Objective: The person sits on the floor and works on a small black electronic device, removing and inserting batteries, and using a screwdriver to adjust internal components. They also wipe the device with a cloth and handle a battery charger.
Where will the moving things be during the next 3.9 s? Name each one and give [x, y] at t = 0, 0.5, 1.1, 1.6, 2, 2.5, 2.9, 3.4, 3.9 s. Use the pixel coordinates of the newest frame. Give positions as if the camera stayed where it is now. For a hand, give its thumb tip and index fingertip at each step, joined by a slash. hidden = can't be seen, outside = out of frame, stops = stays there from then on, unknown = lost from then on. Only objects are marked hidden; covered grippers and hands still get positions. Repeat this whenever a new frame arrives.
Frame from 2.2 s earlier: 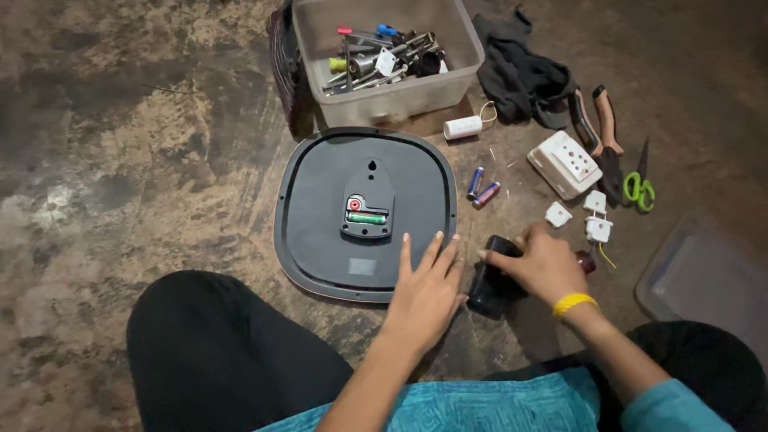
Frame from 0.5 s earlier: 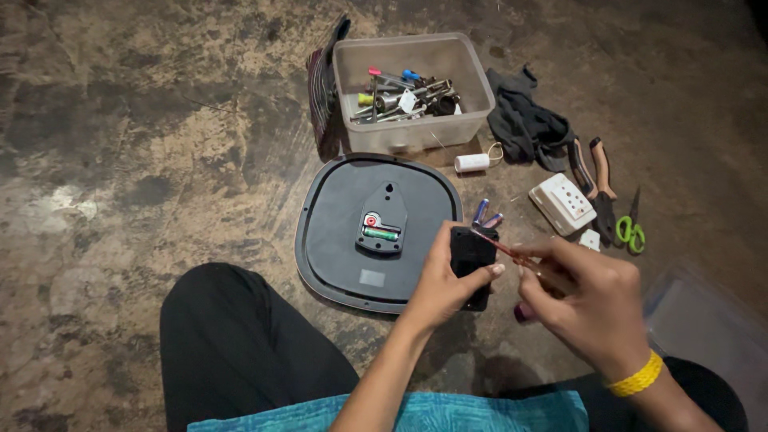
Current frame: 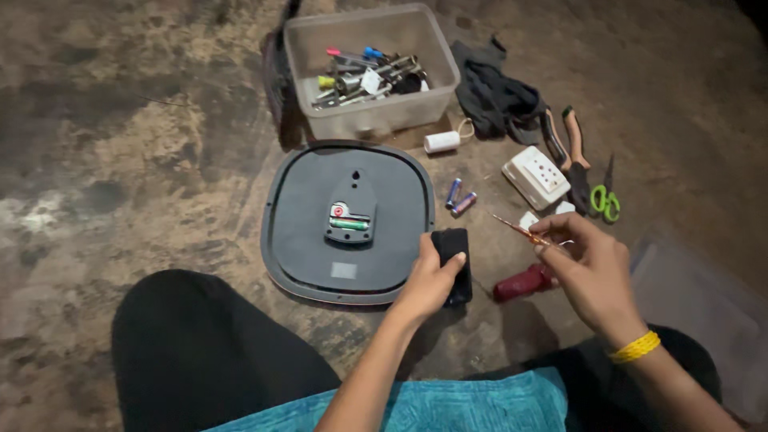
black battery charger: [452, 266] [468, 249] [465, 249] stops
small red-orange screwdriver: [534, 238] [527, 263] [486, 277] [472, 273] [478, 267] [486, 260] [491, 254] [479, 258] [484, 252]
left hand: [464, 255]/[442, 236] [459, 256]/[444, 219] [442, 284]/[426, 259] [452, 289]/[435, 260] [441, 279]/[431, 258] [449, 288]/[426, 249] [453, 299]/[429, 258] [412, 298]/[425, 251] [459, 283]/[427, 247]
right hand: [544, 248]/[536, 229] [538, 272]/[534, 259] [493, 285]/[495, 273] [471, 279]/[471, 270] [440, 268]/[447, 264] [443, 266]/[445, 258] [498, 270]/[498, 255] [478, 263]/[480, 261] [486, 258]/[485, 246]

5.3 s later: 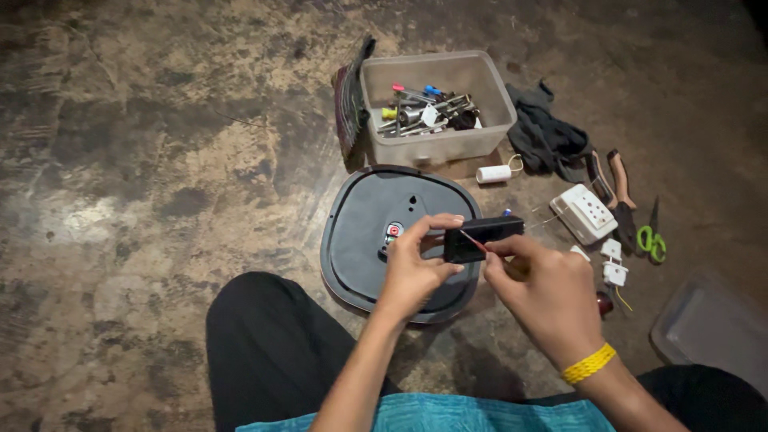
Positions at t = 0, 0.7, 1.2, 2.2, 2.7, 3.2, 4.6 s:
black battery charger: [482, 239] [484, 250] [484, 250] [473, 265] stops
small red-orange screwdriver: [494, 256] [503, 246] [510, 254] [488, 250] [473, 252] hidden hidden
left hand: [461, 268]/[459, 226] [468, 273]/[479, 227] [463, 272]/[478, 233] [452, 289]/[445, 247] [460, 293]/[444, 253] [457, 293]/[446, 253] [457, 290]/[448, 248]
right hand: [486, 258]/[492, 243] [511, 253]/[510, 244] [514, 260]/[516, 245] [493, 254]/[485, 244] [478, 260]/[471, 251] [458, 243]/[474, 235] [475, 247]/[476, 238]

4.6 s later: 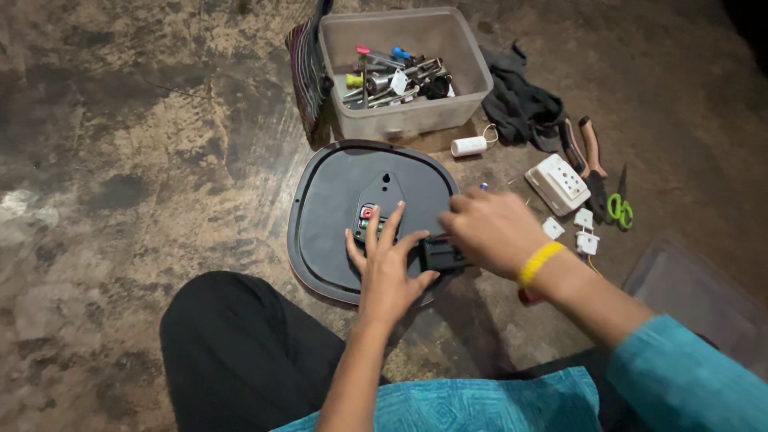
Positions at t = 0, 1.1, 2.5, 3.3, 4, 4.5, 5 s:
black battery charger: [449, 252] [445, 232] [412, 208] [411, 210] [408, 221] [413, 224] [414, 231]
small red-orange screwdriver: hidden [460, 248] [406, 219] [405, 220] [412, 223] [417, 224] [415, 231]
left hand: [435, 282]/[425, 238] [436, 270]/[416, 229] [404, 246]/[391, 207] [405, 246]/[393, 205] [408, 258]/[399, 211] [410, 259]/[400, 212] [411, 266]/[408, 220]
right hand: [454, 237]/[456, 227] [469, 256]/[467, 240] [425, 232]/[421, 223] [429, 229]/[419, 216] [432, 236]/[418, 219] [429, 228]/[430, 220] [442, 241]/[436, 229]

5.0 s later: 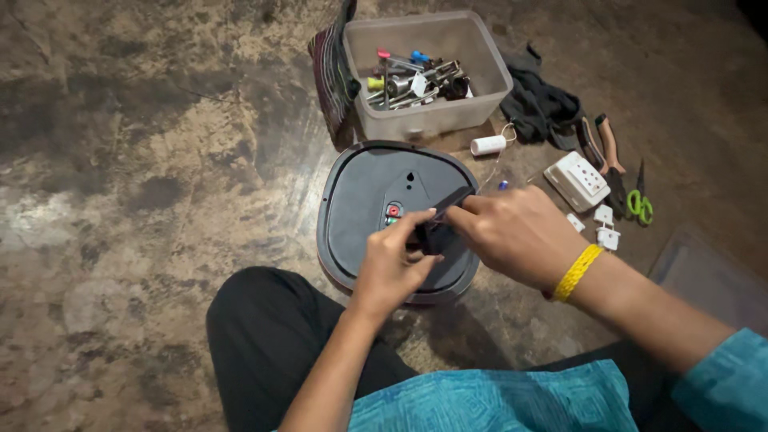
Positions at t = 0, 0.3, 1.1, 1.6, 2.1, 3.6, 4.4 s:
black battery charger: [440, 221] [440, 222] [443, 229] [452, 252] [453, 232] [464, 247] [460, 253]
small red-orange screwdriver: [443, 220] [444, 219] [446, 229] [470, 238] [452, 224] [512, 238] [468, 243]
left hand: [436, 255]/[434, 210] [441, 257]/[436, 210] [431, 263]/[433, 216] [447, 280]/[452, 232] [447, 265]/[439, 218] [451, 273]/[448, 230] [460, 276]/[435, 243]
right hand: [469, 230]/[464, 218] [458, 228]/[463, 220] [467, 246]/[465, 231] [495, 241]/[480, 219] [485, 237]/[460, 223] [515, 246]/[507, 231] [476, 249]/[478, 240]

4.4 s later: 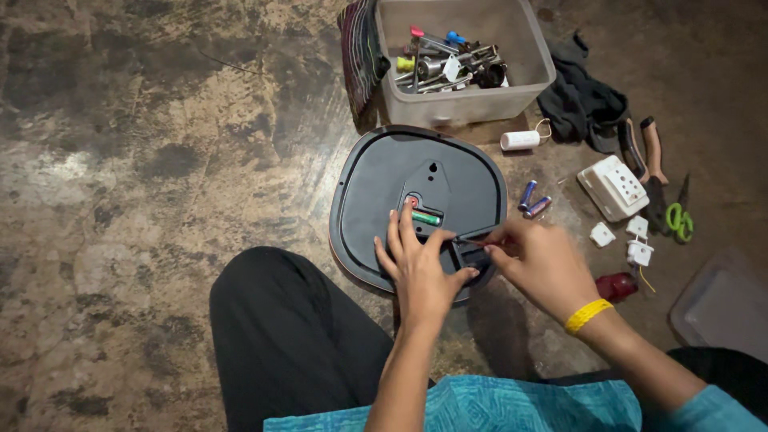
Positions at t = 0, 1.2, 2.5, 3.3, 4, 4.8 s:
black battery charger: [475, 253] [467, 251] [480, 241] [580, 238] [625, 216] [650, 216]
small red-orange screwdriver: [485, 244] hidden [448, 218] [519, 244] [579, 225] [602, 244]
left hand: [474, 277]/[451, 241] [473, 276]/[448, 229] [465, 221]/[452, 210] [549, 241]/[532, 241] [591, 222]/[579, 216] [574, 245]/[567, 240]
right hand: [493, 250]/[496, 241] [459, 230]/[468, 227] [513, 251]/[520, 235] [600, 222]/[559, 210] [593, 235]/[598, 199] [719, 188]/[614, 187]

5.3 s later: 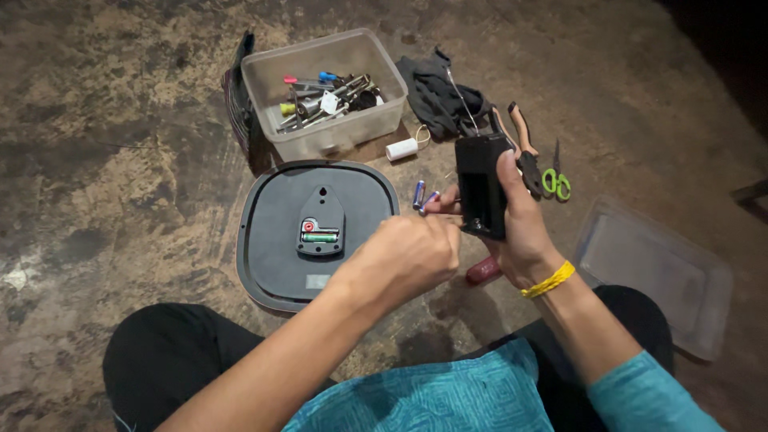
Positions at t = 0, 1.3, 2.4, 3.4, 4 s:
black battery charger: [485, 186] [480, 187] [471, 197] [414, 219] [427, 216]
small red-orange screwdriver: [458, 224] hidden hidden [437, 261] [467, 262]
left hand: [432, 240]/[425, 236] [434, 233]/[429, 231] [417, 247]/[425, 269] [419, 220]/[415, 213] [422, 218]/[414, 218]
right hand: [514, 151]/[453, 181] [513, 154]/[462, 172] [499, 165]/[439, 192] [427, 264]/[453, 241] [481, 270]/[489, 259]

